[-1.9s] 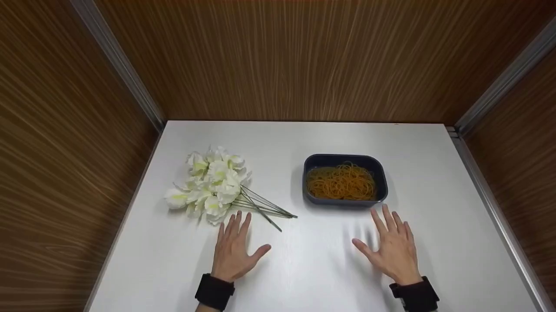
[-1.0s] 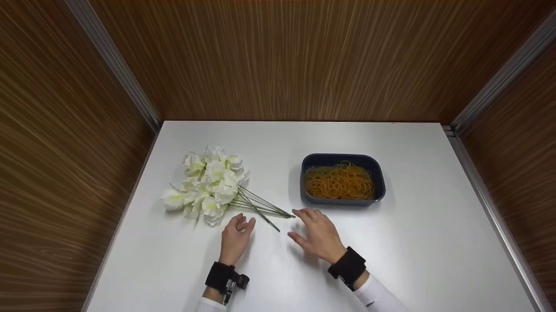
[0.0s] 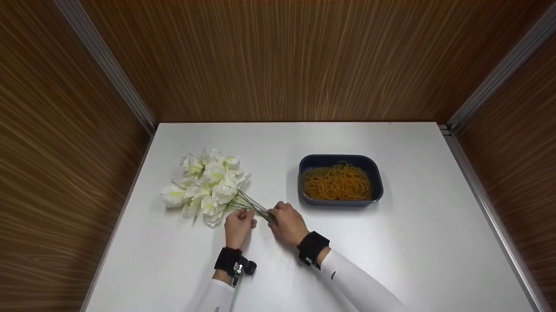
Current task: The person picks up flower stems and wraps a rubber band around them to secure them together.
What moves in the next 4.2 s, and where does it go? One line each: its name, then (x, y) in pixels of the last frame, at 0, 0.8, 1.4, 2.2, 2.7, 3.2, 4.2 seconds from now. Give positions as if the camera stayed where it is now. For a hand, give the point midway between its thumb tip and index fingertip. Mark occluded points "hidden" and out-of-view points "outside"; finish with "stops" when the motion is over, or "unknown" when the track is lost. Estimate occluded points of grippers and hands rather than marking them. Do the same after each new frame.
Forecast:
bunch of white flowers with green stems: (215, 188) (243, 171) (260, 168) (247, 168) (236, 158) (232, 162) (220, 173)
left hand: (257, 208) (269, 205) (277, 208) (277, 206) (281, 199) (282, 192) (265, 200)
right hand: (274, 218) (277, 227) (277, 230) (278, 228) (281, 219) (289, 223) (289, 233)

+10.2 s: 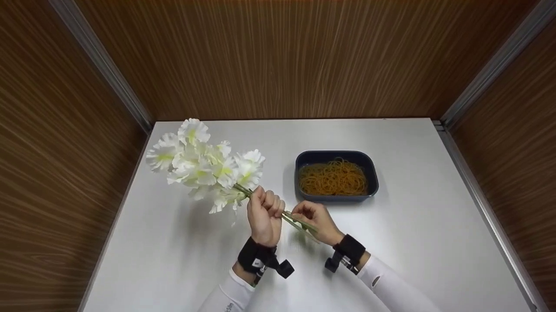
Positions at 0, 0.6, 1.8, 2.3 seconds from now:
bunch of white flowers with green stems: (213, 171) (207, 177) (224, 176) (224, 174)
thin orange rubber band: (289, 214) (282, 225) (294, 217) (301, 208)
left hand: (265, 195) (262, 193) (275, 202) (272, 203)
right hand: (297, 214) (284, 240) (300, 210) (314, 190)

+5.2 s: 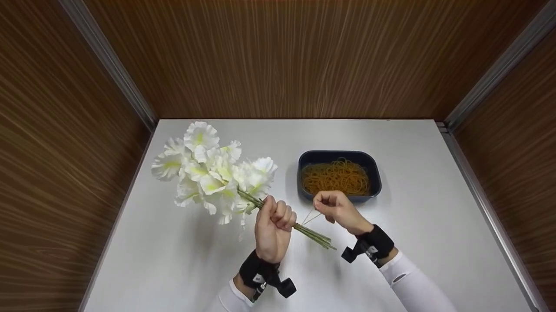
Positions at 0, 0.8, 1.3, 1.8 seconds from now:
bunch of white flowers with green stems: (218, 178) (198, 188) (195, 188) (205, 182)
left hand: (274, 204) (257, 200) (257, 200) (264, 202)
right hand: (318, 205) (319, 227) (320, 220) (315, 215)

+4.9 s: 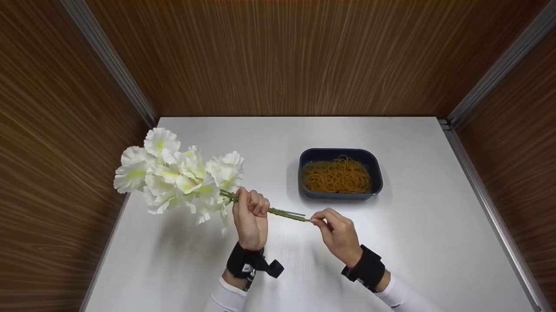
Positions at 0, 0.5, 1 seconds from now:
bunch of white flowers with green stems: (189, 181) (211, 168) (211, 168)
left hand: (250, 196) (265, 194) (265, 194)
right hand: (316, 218) (304, 215) (298, 218)

